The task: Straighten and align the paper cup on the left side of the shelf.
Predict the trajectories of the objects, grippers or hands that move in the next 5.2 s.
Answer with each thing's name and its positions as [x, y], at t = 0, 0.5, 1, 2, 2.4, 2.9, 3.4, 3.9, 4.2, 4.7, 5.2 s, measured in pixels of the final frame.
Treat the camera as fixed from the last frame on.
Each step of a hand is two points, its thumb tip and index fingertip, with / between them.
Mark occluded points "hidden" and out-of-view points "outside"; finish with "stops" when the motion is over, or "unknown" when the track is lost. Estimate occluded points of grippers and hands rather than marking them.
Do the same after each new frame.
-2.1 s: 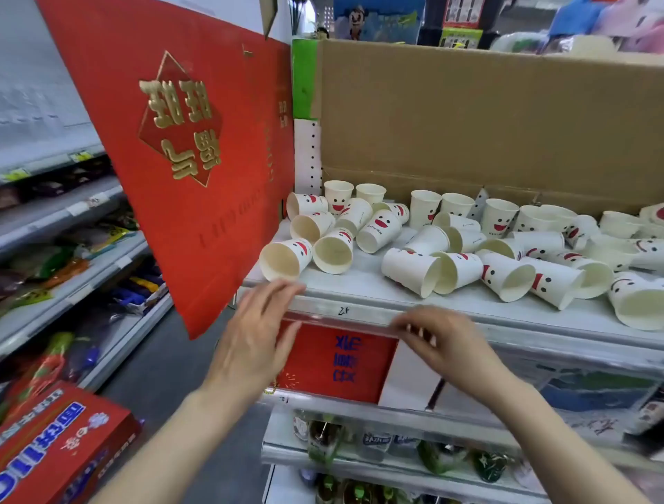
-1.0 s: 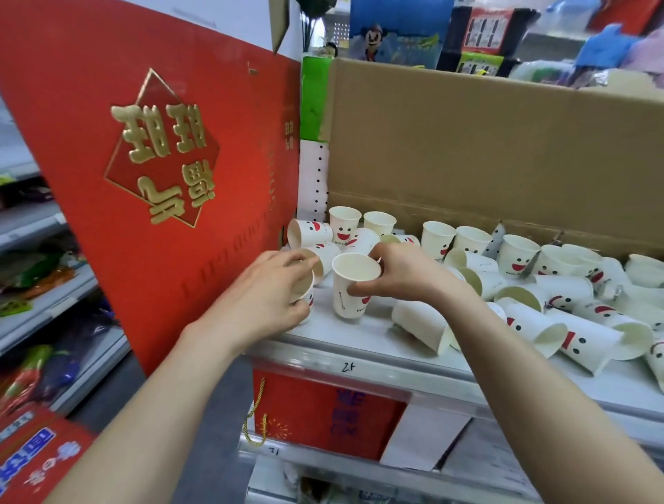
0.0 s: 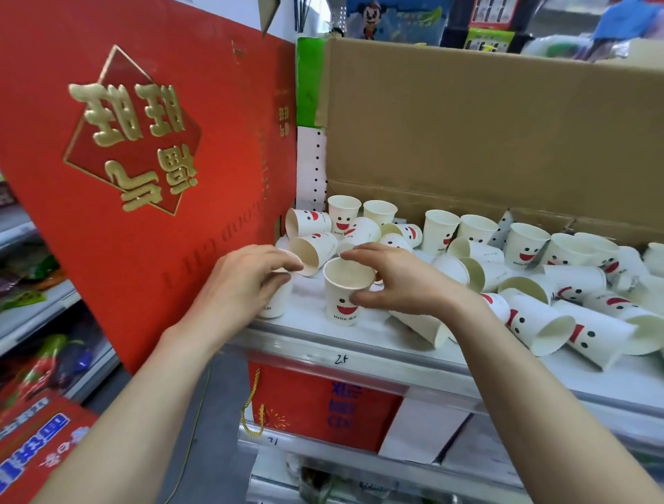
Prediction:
white smiley paper cup: [276, 291] [273, 281] [289, 277] stops
white smiley paper cup: [347, 291] [339, 290] [341, 288] [330, 281] stops
white smiley paper cup: [423, 325] [423, 325] [423, 325] [423, 325] [453, 318] [441, 312] [428, 305] [414, 305] [412, 305] [405, 303] [405, 303]
white smiley paper cup: [492, 309] [492, 309] [492, 309] [492, 309] [488, 315] [478, 300] [477, 309] [464, 314] [465, 315] [454, 307] [454, 307]
white smiley paper cup: [537, 322] [537, 322] [537, 322] [537, 322] [537, 322] [537, 322] [537, 322] [537, 322] [537, 322] [537, 322] [560, 325]
left hand: [286, 278]/[301, 267] [277, 278]/[287, 264] [273, 268]/[290, 257] [387, 310]/[418, 285] [424, 338]/[435, 323] [434, 295]/[425, 292] [428, 303]/[426, 297] [413, 301]/[412, 298] [413, 304]/[421, 296] [514, 336]/[563, 320] [570, 346]/[586, 310]
right hand: [350, 295]/[340, 253] [355, 293]/[352, 288] [355, 290]/[350, 284] [508, 308]/[469, 284] [480, 328]/[459, 288] [492, 311]/[490, 306] [497, 308]/[476, 299] [490, 313]/[474, 304] [496, 319]/[479, 310] [629, 328]/[613, 304] [628, 357]/[623, 307]

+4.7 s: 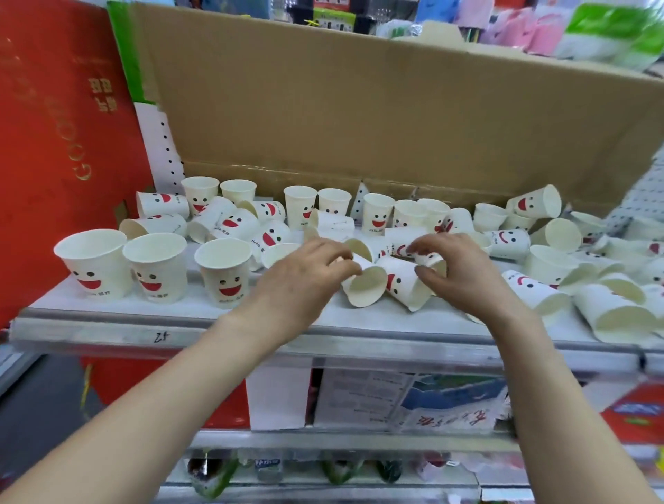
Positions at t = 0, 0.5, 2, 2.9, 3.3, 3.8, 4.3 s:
white smiley paper cup: [491, 293] [491, 293] [491, 293] [483, 279] [486, 296] [490, 285] [491, 287]
white smiley paper cup: [536, 296] [536, 296] [536, 296] [544, 287] [555, 295] stops
left hand: [322, 288]/[354, 267] [378, 292]/[389, 258] [377, 284]/[382, 258] [480, 263]/[493, 244] [495, 259]/[492, 254] [500, 292]/[500, 282] [498, 289]/[499, 280]
right hand: [417, 269]/[406, 250] [419, 294]/[419, 252] [436, 275]/[424, 257] [563, 265]/[548, 257] [561, 269]/[546, 264] [562, 293]/[552, 288] [556, 296]/[552, 289]

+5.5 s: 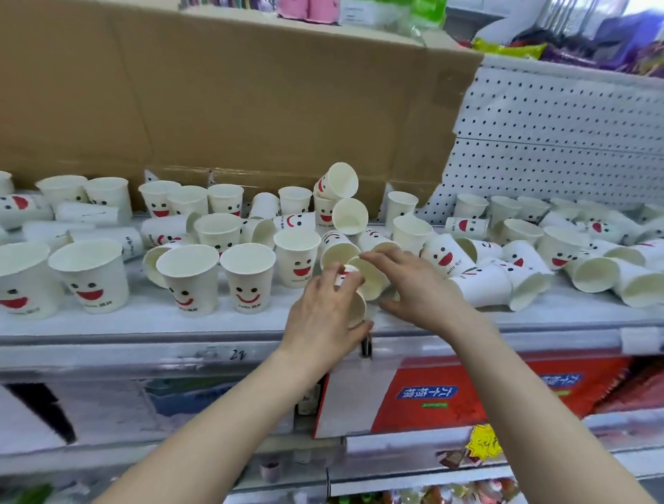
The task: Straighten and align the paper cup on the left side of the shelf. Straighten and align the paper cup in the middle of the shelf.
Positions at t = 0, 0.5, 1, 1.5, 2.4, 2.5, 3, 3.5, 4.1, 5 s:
white smiley paper cup: [350, 299] [323, 283] [319, 283] [310, 280] stops
white smiley paper cup: [368, 275] [369, 257] [377, 277] [355, 273] [372, 278] [373, 278] [362, 274] stops
white smiley paper cup: [418, 296] [418, 296] [418, 296] [418, 296] [418, 296] [418, 296] [430, 286] [427, 273] [435, 283] [434, 284]
white smiley paper cup: [482, 286] [482, 286] [482, 286] [482, 286] [482, 286] [482, 286] [472, 288] [457, 289] [487, 266] [487, 279]
left hand: [372, 323]/[358, 276] [337, 296]/[336, 239] [319, 286]/[334, 247] [324, 285]/[329, 260] [317, 282]/[319, 272] [320, 284]/[323, 270] [445, 304]/[444, 270] [439, 315]/[438, 282] [478, 264]/[454, 245] [460, 275]/[464, 258]
right hand: [378, 296]/[363, 252] [369, 263]/[367, 220] [388, 284]/[366, 255] [365, 291]/[355, 253] [381, 289]/[385, 278] [387, 284]/[385, 268] [497, 306]/[486, 266] [494, 305]/[477, 269] [505, 275]/[498, 241] [532, 264]/[524, 235]

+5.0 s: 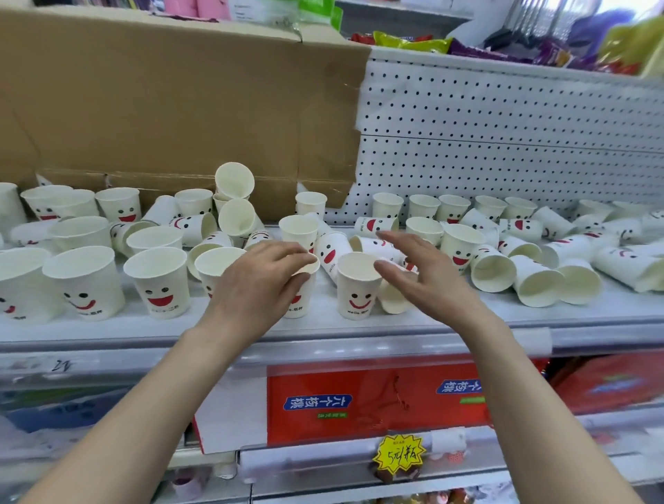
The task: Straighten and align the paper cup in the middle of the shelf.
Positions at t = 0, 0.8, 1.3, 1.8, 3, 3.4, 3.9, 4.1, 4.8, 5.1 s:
white smiley paper cup: [394, 296] [399, 267] [433, 270] [416, 294] hidden [419, 280] stops
white smiley paper cup: [492, 270] [492, 270] [492, 270] [492, 270] [492, 270] [497, 267] [492, 274] [492, 272] [516, 283] [517, 286]
white smiley paper cup: [536, 281] [536, 281] [536, 281] [536, 281] [536, 281] [548, 273] [538, 274] [548, 273] [557, 272] [558, 276]
left hand: [306, 275]/[314, 257] [433, 304]/[432, 275] [455, 280]/[438, 247] [455, 264]/[428, 249] [473, 279]/[491, 251] [498, 268]/[519, 248] [505, 246]/[499, 241] [513, 237]/[495, 234] [548, 275]/[548, 237] [558, 268]/[547, 239]
right hand: [388, 262]/[388, 232] [468, 272]/[455, 258] [456, 281]/[457, 235] [468, 289]/[473, 263] [549, 264]/[536, 248] [575, 258]/[561, 252] [565, 245]/[547, 242] [566, 240]/[549, 239] [566, 278]/[543, 239] [572, 275]/[547, 244]

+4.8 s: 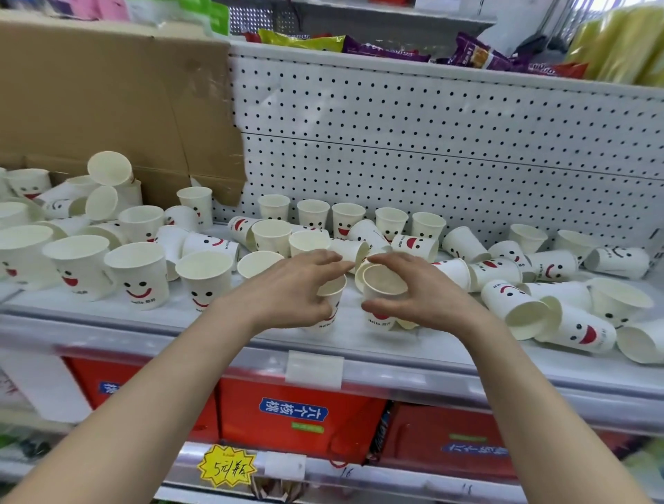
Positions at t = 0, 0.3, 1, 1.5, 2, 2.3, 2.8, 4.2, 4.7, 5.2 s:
white smiley paper cup: [419, 314] [419, 314] [419, 314] [419, 314] [454, 300] [479, 290] [480, 312] [470, 306] stops
white smiley paper cup: [515, 309] [515, 309] [515, 309] [515, 309] [513, 295] [540, 286] [536, 312] hidden [575, 314] [575, 314]
white smiley paper cup: [576, 326] [576, 326] [576, 326] [576, 326] [576, 326] [576, 326] [576, 326] [576, 326] [609, 332] [640, 328]
white smiley paper cup: [642, 342] [642, 342] [642, 342] [642, 342] [642, 342] [642, 342] [642, 342] [656, 344] outside outside
white smiley paper cup: [617, 300] [617, 300] [617, 300] [617, 300] [617, 300] [617, 300] [617, 300] [617, 300] [617, 300] [640, 311]
left hand: [334, 295]/[354, 253] [350, 289]/[360, 255] [349, 296]/[357, 262] [416, 318]/[426, 279] [445, 309]/[445, 280] [485, 311]/[479, 267] [490, 315]/[508, 269] [613, 324]/[612, 283] [618, 342]/[606, 312] [653, 345]/[646, 303]
right hand: [367, 303]/[368, 257] [382, 301]/[372, 262] [383, 309]/[379, 262] [501, 314]/[492, 278] [518, 320]/[523, 277] [548, 301]/[540, 256] [532, 305]/[518, 267] outside outside outside/[653, 314]

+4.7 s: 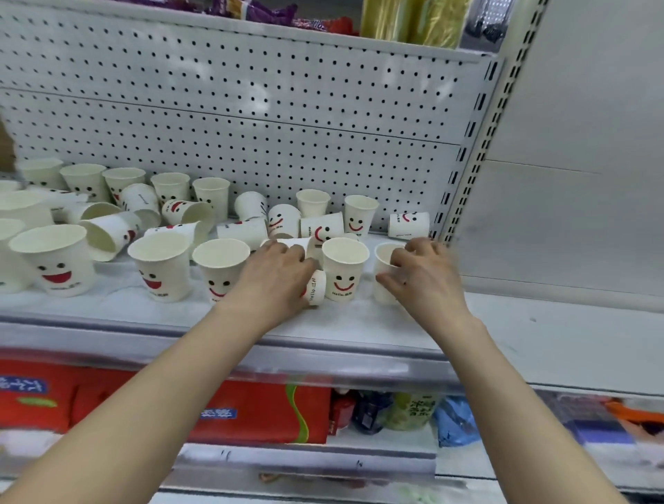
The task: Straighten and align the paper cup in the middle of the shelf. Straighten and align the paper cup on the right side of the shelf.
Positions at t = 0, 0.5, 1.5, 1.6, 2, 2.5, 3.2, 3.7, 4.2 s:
white smiley paper cup: [310, 287] [319, 279] [311, 300] [308, 295] [300, 278] [300, 278] [313, 294] [304, 290] [304, 290]
white smiley paper cup: [389, 272] [393, 272] [404, 272] [403, 276] [429, 295] [426, 295] [429, 305] stops
white smiley paper cup: [343, 268] [349, 266] [369, 288] [370, 289] [375, 295] [372, 291] stops
white smiley paper cup: [290, 246] [290, 246] [290, 246] [290, 246] [290, 246] [290, 246] hidden hidden [288, 225]
left hand: [308, 296]/[310, 267] [321, 295]/[323, 254] [343, 291]/[362, 238] [369, 294]/[376, 234] [391, 285]/[394, 246] [380, 284]/[390, 234] [330, 274]/[327, 253] [314, 253]/[324, 225] [292, 262]/[321, 235]
right hand: [382, 275]/[395, 267] [356, 274]/[350, 267] [419, 288]/[384, 237] [417, 286]/[382, 242] [423, 289]/[433, 253] [414, 290]/[421, 247] [361, 288]/[359, 251] [372, 238]/[368, 217] [360, 231]/[350, 233]

